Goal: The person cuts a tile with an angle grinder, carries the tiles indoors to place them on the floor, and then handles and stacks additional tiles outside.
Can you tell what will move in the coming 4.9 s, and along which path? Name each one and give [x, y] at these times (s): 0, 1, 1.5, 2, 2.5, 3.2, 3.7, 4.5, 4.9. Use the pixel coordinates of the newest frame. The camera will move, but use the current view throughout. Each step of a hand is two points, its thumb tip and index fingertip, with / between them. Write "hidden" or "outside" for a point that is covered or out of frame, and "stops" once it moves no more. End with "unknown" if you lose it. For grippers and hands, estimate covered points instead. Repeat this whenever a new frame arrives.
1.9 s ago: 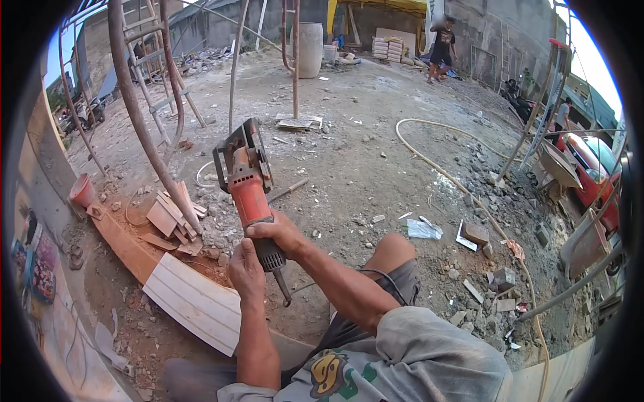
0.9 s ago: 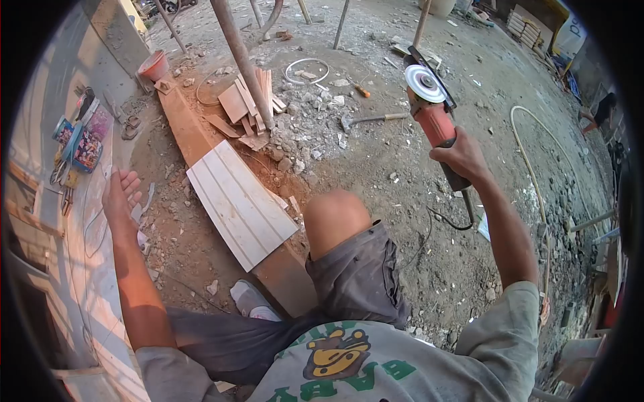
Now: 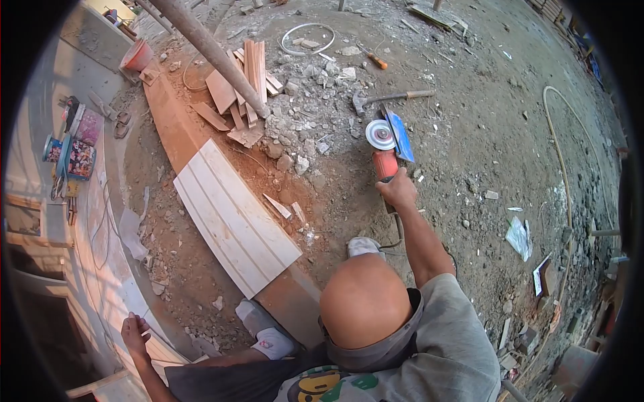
cream tile with tan stripes: [233, 219] [233, 219] [233, 219] [233, 219] [233, 219] [233, 219] [232, 218] [172, 258] [192, 274]
left hand: [130, 313]/[138, 321] [139, 298]/[147, 303] [150, 275]/[151, 280] [153, 279]/[158, 284] [174, 251]/[167, 254] [202, 254]/[200, 263] [206, 231]/[217, 236] [196, 253]/[209, 238] [223, 261]/[235, 256]
right hand: [382, 185]/[401, 176] [402, 208]/[417, 195] [577, 62]/[570, 45] [453, 98]/[456, 101] [415, 103]/[424, 108] [295, 146]/[308, 130] [255, 215]/[266, 207] [201, 327]/[174, 300] [241, 360]/[204, 340]

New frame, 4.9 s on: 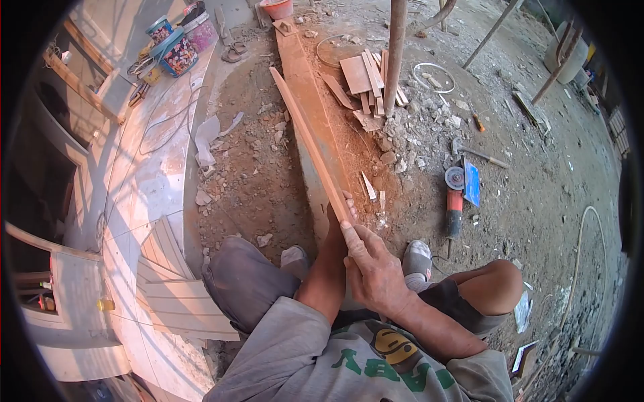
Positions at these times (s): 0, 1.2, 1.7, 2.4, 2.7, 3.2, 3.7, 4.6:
cream tile with tan stripes: [324, 181] [358, 178] [369, 173] [365, 178] [343, 182] [327, 196] [309, 184] [325, 185]
left hand: [332, 194]/[346, 195] [333, 184]/[357, 187] [332, 182]/[352, 184] [330, 182]/[352, 183] [319, 186]/[339, 181] [307, 182]/[336, 169] [293, 187]/[322, 174] [293, 186]/[304, 199]
right hand: [353, 263]/[349, 222] [370, 239]/[389, 192] [391, 222]/[417, 175] [395, 222]/[418, 173] [385, 176]/[380, 168] [331, 179]/[334, 174] [315, 184]/[315, 176] [369, 191]/[374, 189]

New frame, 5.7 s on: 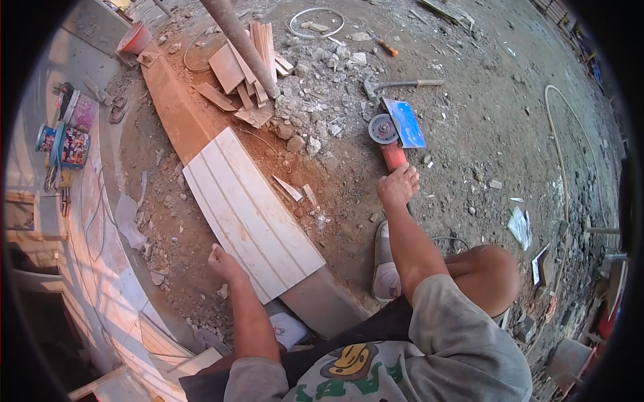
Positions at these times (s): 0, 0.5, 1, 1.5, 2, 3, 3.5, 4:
red and black angle grinder with blue guide plate: [393, 157] [390, 151] [364, 173] [247, 215] [223, 134] [234, 119] [240, 118] [241, 117]
cream tile with tan stripes: [251, 218] [251, 218] [251, 218] [251, 218] [248, 225] [233, 228] [232, 231] [231, 234]
left hand: [214, 245]/[222, 247] [225, 258]/[231, 260] [342, 235]/[358, 238] [302, 259]/[292, 246] [213, 204]/[202, 210] [227, 166]/[211, 157] [235, 163]/[212, 152] [232, 164]/[210, 152]
right hand: [389, 178]/[410, 165] [393, 169]/[406, 156] [363, 174]/[353, 172] [253, 228]/[271, 204] [228, 161]/[247, 146] [225, 147]/[240, 139] [235, 164]/[251, 145] [234, 158]/[250, 138]

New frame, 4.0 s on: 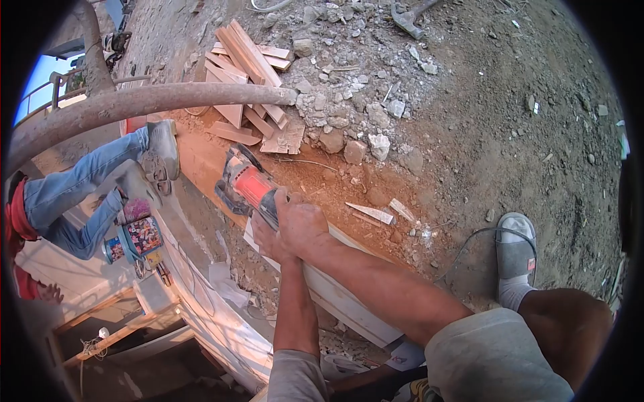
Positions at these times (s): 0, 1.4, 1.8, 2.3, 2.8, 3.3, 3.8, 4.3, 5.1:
red and black angle grinder with blue guide plate: [253, 187] [239, 190] [237, 191] [238, 189] [238, 188] [246, 195] [242, 193] [245, 188] [248, 184]
cream tile with tan stripes: [325, 287] [346, 256] [345, 256] [343, 254] [344, 253] [344, 256] [329, 274] [322, 273] [318, 277]
left hand: [288, 215]/[257, 212] [267, 217]/[244, 216] [266, 217]/[246, 217] [267, 217]/[246, 215] [268, 216]/[248, 216] [266, 218]/[247, 217] [286, 253]/[270, 267] [293, 266]/[301, 275] [291, 262]/[304, 274]
right hand: [283, 226]/[288, 189] [235, 202]/[258, 182] [235, 204]/[256, 183] [235, 202]/[256, 178] [234, 203]/[257, 176] [257, 223]/[273, 185] [267, 228]/[277, 192] [271, 220]/[280, 192] [270, 216]/[281, 192]

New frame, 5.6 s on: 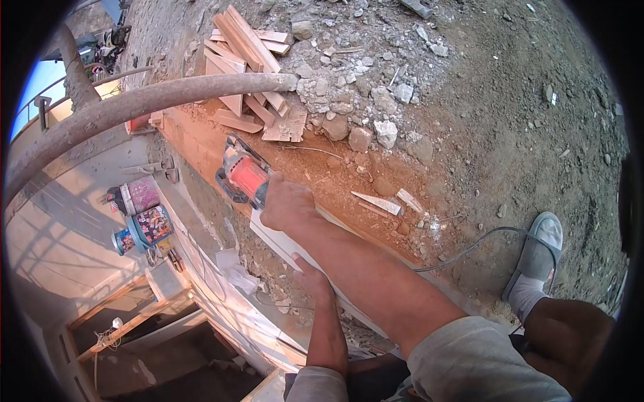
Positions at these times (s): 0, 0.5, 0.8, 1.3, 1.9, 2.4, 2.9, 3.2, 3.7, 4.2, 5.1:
red and black angle grinder with blue guide plate: [248, 177] [250, 181] [253, 181] [256, 184] [260, 188] [266, 192] [267, 194] [270, 197] [267, 195] [271, 199] [278, 203]
cream tile with tan stripes: [316, 265] [324, 270] [326, 269] [329, 271] [331, 273] [335, 274] stops
left hand: [294, 254]/[308, 267] [295, 256]/[309, 262] [297, 255]/[309, 266] [307, 255]/[294, 259] [295, 255]/[310, 263] [296, 253]/[307, 265] stops
right hand: [271, 212]/[282, 187] [275, 216]/[287, 188] [278, 218]/[289, 189] [282, 219]/[292, 194] [289, 224]/[299, 197] [295, 229]/[304, 202] [300, 232]/[306, 204] [303, 234]/[310, 206] [298, 231]/[307, 204] [304, 236]/[310, 206] [311, 244]/[317, 211]

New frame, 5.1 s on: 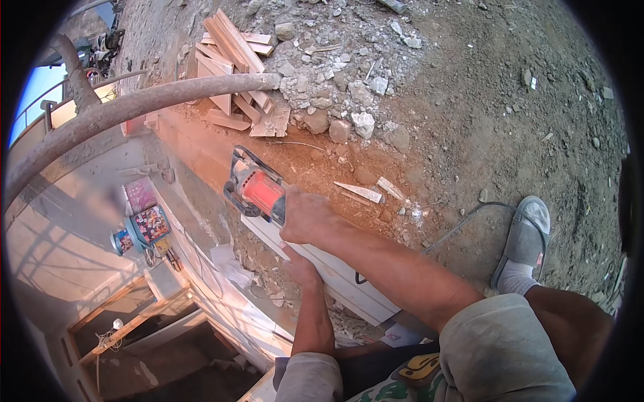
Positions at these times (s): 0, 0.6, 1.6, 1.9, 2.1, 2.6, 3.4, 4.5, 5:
red and black angle grinder with blue guide plate: [262, 192] [269, 197] [267, 196] [270, 197] [270, 198] [275, 202] [274, 201] [283, 206] [286, 210]
right hand: [293, 230]/[299, 199] [294, 235]/[306, 206] [298, 236]/[303, 201] [303, 240]/[307, 203] [296, 236]/[309, 208] [307, 246]/[315, 211] [303, 239]/[314, 211] [301, 251]/[322, 216] [317, 247]/[325, 221]

